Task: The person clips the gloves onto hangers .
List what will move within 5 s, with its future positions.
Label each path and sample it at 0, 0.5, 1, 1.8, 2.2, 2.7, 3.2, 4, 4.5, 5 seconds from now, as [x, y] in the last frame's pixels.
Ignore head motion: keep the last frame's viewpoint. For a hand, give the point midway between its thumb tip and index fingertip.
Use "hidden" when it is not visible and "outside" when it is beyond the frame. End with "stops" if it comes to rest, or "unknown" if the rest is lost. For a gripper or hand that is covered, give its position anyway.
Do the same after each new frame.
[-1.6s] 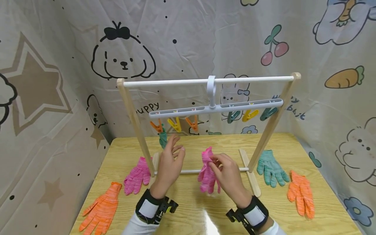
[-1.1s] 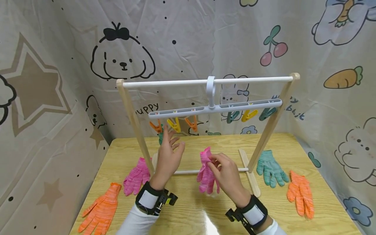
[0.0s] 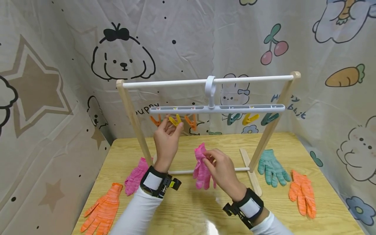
pink knit glove: [201, 168] [199, 166] [194, 163] [190, 158] [189, 158] [189, 158] [189, 156] stops
left hand: [172, 118] [179, 120] [180, 123] [181, 121] [181, 119] [181, 119] [182, 119] [182, 122] stops
right hand: [198, 156] [196, 155] [191, 151] [187, 146] [186, 146] [185, 144] [185, 142] stops

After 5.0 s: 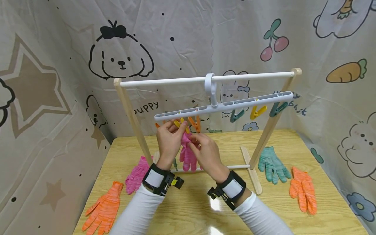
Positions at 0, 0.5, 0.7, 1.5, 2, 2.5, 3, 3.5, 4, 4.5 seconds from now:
pink knit glove: [188, 152] [188, 152] [187, 151] [182, 143] [181, 143] stops
left hand: [181, 121] [179, 120] [177, 120] [173, 131] [171, 137] [166, 148] [166, 155] [169, 167] [171, 175] [171, 179]
right hand: [184, 140] [184, 139] [185, 140] [187, 147] [191, 153] [193, 161] [193, 166] [195, 173] [197, 178] [199, 182]

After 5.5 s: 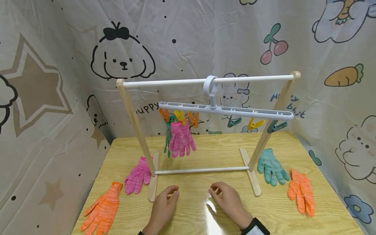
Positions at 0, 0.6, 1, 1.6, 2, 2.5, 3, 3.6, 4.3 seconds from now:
left hand: [175, 186] [179, 188] [182, 189] [187, 192] [191, 193] [192, 195] [189, 193] [184, 190] [175, 187]
right hand: [205, 186] [211, 187] [214, 187] [225, 190] [230, 190] [232, 190] [230, 189] [224, 188] [212, 186]

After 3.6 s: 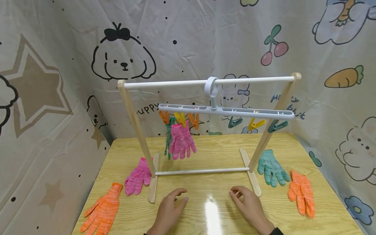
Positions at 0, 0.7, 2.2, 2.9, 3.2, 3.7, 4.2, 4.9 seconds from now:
orange knit glove: [104, 210] [104, 210] [104, 210] [104, 208] [105, 207] [108, 210] [112, 211] [125, 201]
left hand: [185, 191] [175, 188] [143, 183] [116, 190] [113, 197] [113, 204] [112, 205] [125, 194]
right hand: [224, 189] [213, 187] [191, 190] [186, 194] [184, 195] [184, 196] [184, 196] [185, 191]

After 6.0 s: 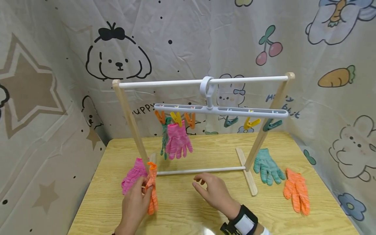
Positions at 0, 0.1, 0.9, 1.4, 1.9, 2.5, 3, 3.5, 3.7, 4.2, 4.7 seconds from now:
orange knit glove: [152, 188] [153, 187] [168, 181] [174, 175] [180, 169] [180, 162] [179, 161] [179, 161] [179, 161] [181, 161] [183, 159]
left hand: [150, 183] [151, 182] [166, 177] [170, 171] [177, 165] [177, 157] [175, 157] [175, 157] [175, 157] [177, 158] [179, 157]
right hand: [190, 179] [190, 178] [195, 164] [196, 156] [194, 146] [189, 126] [183, 122] [182, 122] [182, 121] [180, 119] [181, 124]

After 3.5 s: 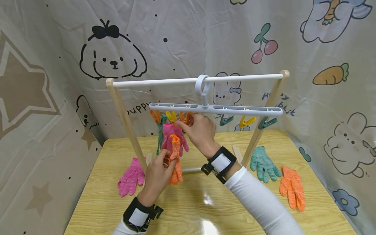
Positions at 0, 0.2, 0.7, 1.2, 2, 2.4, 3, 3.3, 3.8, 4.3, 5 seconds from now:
orange knit glove: [175, 160] [176, 160] [177, 160] [180, 158] [181, 151] [180, 149] [180, 148] [180, 148] [180, 149] [179, 147] [186, 146]
left hand: [172, 157] [172, 156] [173, 157] [176, 157] [176, 149] [175, 146] [175, 144] [175, 145] [175, 145] [175, 147] [172, 154]
right hand: [178, 121] [178, 120] [176, 118] [177, 124] [178, 124] [178, 124] [176, 125] [175, 124] [174, 121] [180, 126] [188, 139]

